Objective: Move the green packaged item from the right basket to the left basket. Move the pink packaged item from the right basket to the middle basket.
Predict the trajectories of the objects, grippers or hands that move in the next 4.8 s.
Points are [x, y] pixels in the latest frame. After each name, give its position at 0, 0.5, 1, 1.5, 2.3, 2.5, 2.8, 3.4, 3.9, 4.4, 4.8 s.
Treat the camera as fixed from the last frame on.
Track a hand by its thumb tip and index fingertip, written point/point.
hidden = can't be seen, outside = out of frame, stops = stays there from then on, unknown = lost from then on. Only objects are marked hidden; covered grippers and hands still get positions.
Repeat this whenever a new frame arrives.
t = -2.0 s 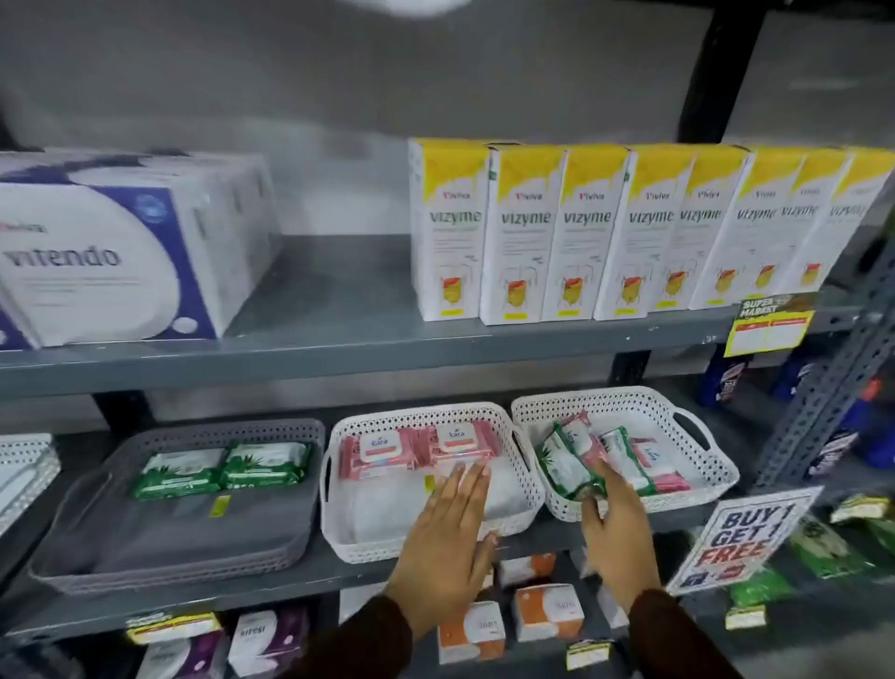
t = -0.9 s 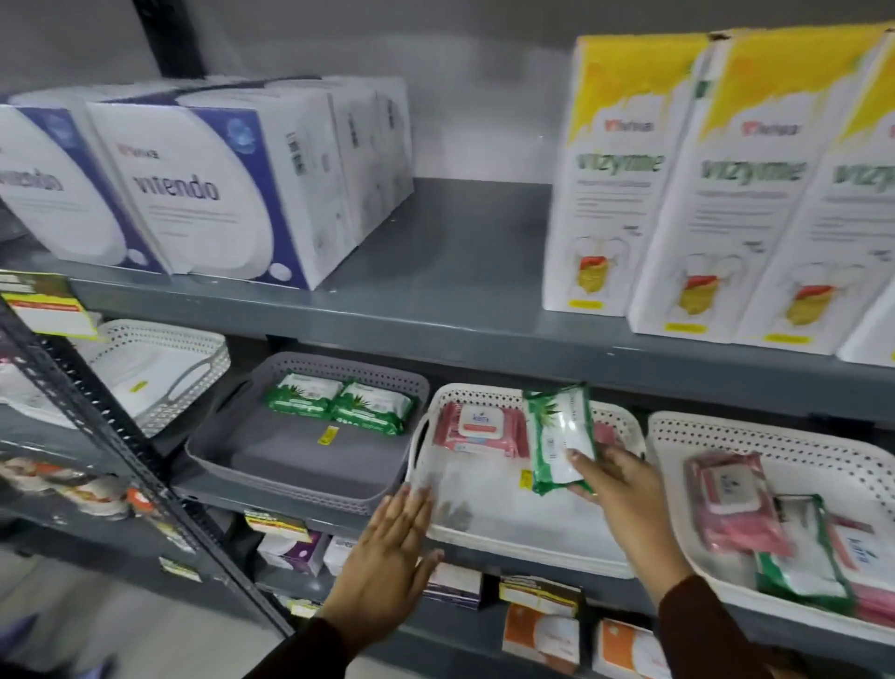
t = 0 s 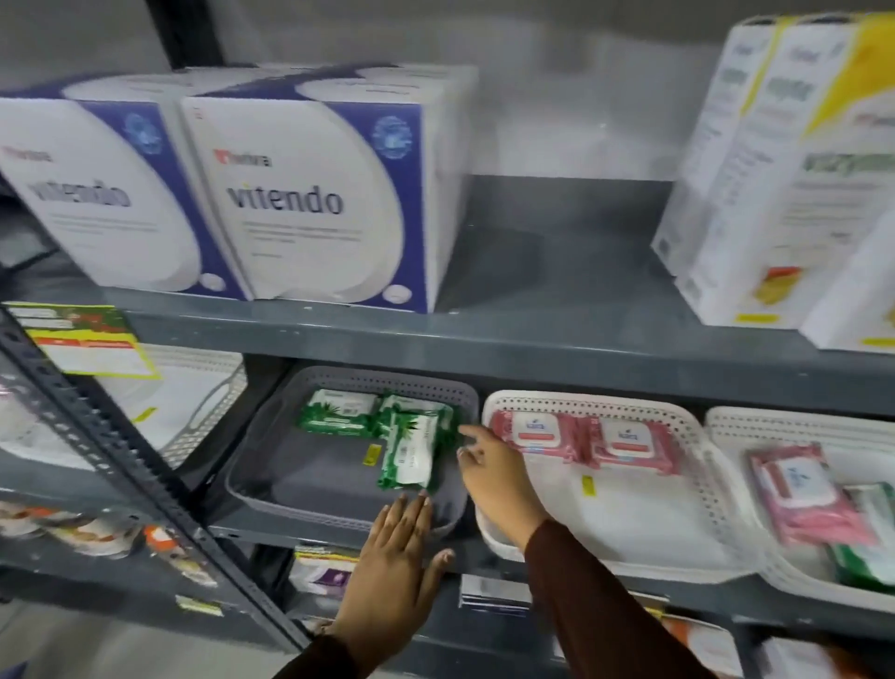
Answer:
pink Kara wipes pack: [807, 493] [792, 476] [758, 476] [688, 445] [646, 495] stops
green wipes pack: [870, 535] [870, 535] [870, 535] [870, 535] [853, 519] [845, 502] [731, 434] [341, 464] [326, 459] stops
pink Kara wipes pack: outside outside outside outside outside outside outside hidden hidden outside [884, 486]
left hand: [448, 551]/[431, 503] [687, 604]/[659, 542] [666, 571]/[631, 515] [642, 572]/[609, 515] [647, 575]/[614, 523] [623, 577]/[590, 519] [473, 544]/[433, 492] [324, 535]/[307, 490] [424, 538]/[405, 491] [654, 576]/[608, 532] [626, 568]/[589, 529]
right hand: [466, 453]/[457, 428] [780, 506]/[808, 499] [753, 479]/[805, 467] [700, 474]/[716, 437] [837, 556]/[877, 504] [823, 532]/[888, 494] [714, 473]/[757, 424] [383, 459]/[345, 464] [521, 459]/[490, 437] [858, 534]/outside [871, 502]/outside

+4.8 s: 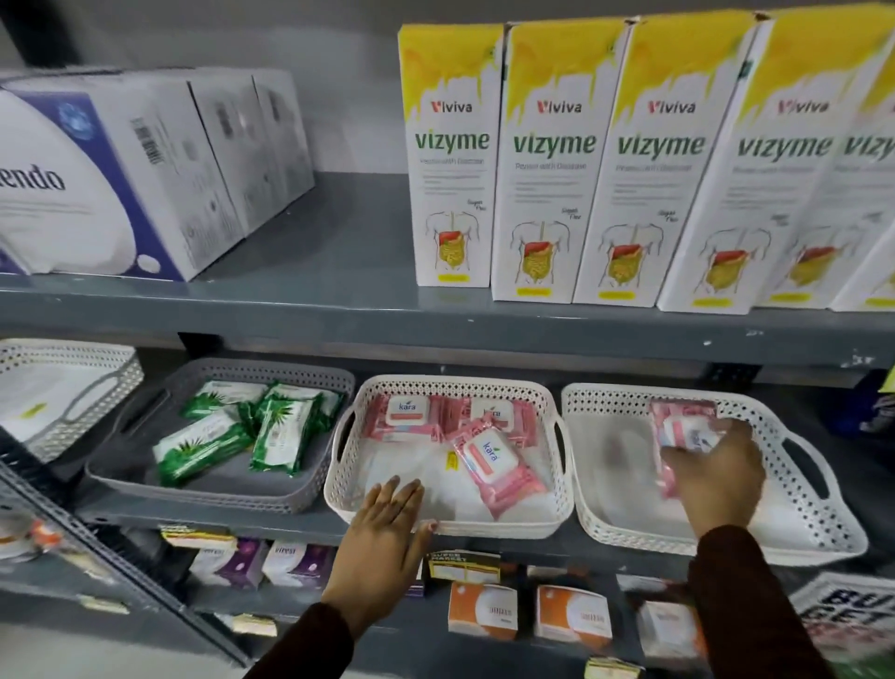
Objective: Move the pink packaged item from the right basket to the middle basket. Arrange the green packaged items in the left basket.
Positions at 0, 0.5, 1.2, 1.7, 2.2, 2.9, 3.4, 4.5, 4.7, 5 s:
green wipes pack: [284, 433] [284, 433] [281, 431] [280, 423] [271, 443] [269, 441] [264, 442] [278, 437] [271, 441] [274, 445]
green wipes pack: [203, 444] [203, 444] [204, 436] [238, 441] [228, 445] [207, 438] [179, 438] [171, 434] [189, 434] [199, 436]
pink Kara wipes pack: [687, 442] [408, 464] [416, 467] stops
left hand: [431, 520]/[423, 492] [373, 525]/[377, 498] [188, 459]/[198, 441] [179, 464]/[201, 425] [160, 451]/[198, 408] [166, 439]/[188, 412] [205, 450]/[226, 419] [228, 440]/[246, 411] [210, 415]/[217, 381] [221, 412]/[234, 386]
right hand: [665, 455]/[711, 432] [387, 459]/[405, 428] [270, 441]/[278, 437] [243, 445]/[297, 408] [289, 463]/[265, 419] [198, 454]/[202, 413] [262, 450]/[287, 417] [243, 448]/[275, 417] [247, 425]/[278, 395] [249, 424]/[278, 395]

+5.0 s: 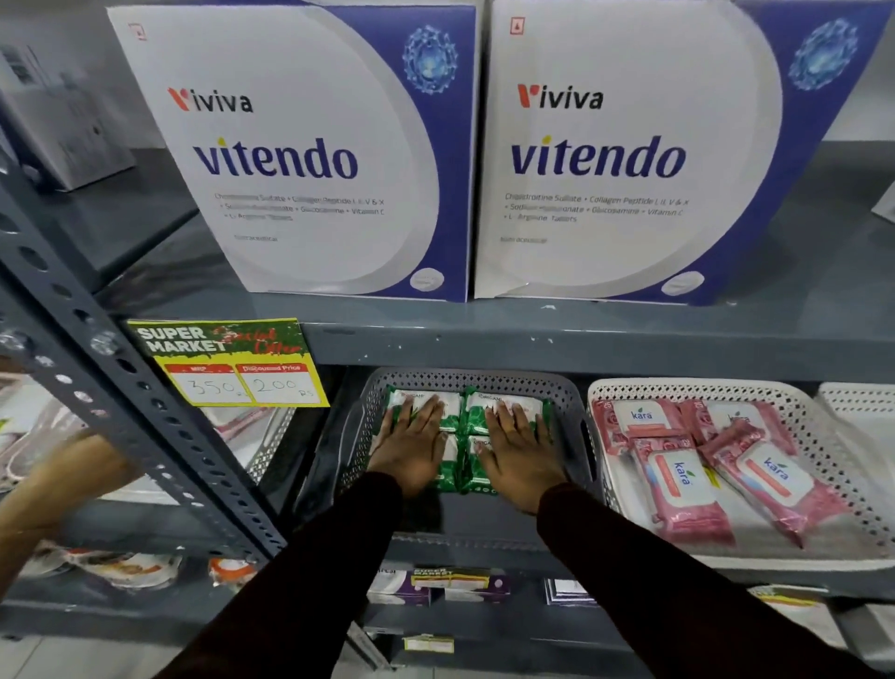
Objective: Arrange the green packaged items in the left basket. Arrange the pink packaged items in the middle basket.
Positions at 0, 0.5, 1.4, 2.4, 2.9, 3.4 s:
pink Kara wipes pack: [773, 479] [773, 479] [773, 479] [770, 482] [751, 482] [745, 477]
pink Kara wipes pack: [681, 487] [670, 470] [667, 483] [675, 476] [682, 479] [697, 481]
left hand: [443, 432]/[439, 399] [595, 444]/[617, 432] [668, 523]/[661, 515] [755, 500]/[748, 477] [684, 499]/[692, 451] [685, 482]/[700, 455]
right hand: [481, 445]/[491, 408] [648, 473]/[692, 456] [709, 505]/[683, 463] [784, 522]/[777, 465] [787, 509]/[762, 456] [780, 495]/[751, 458]

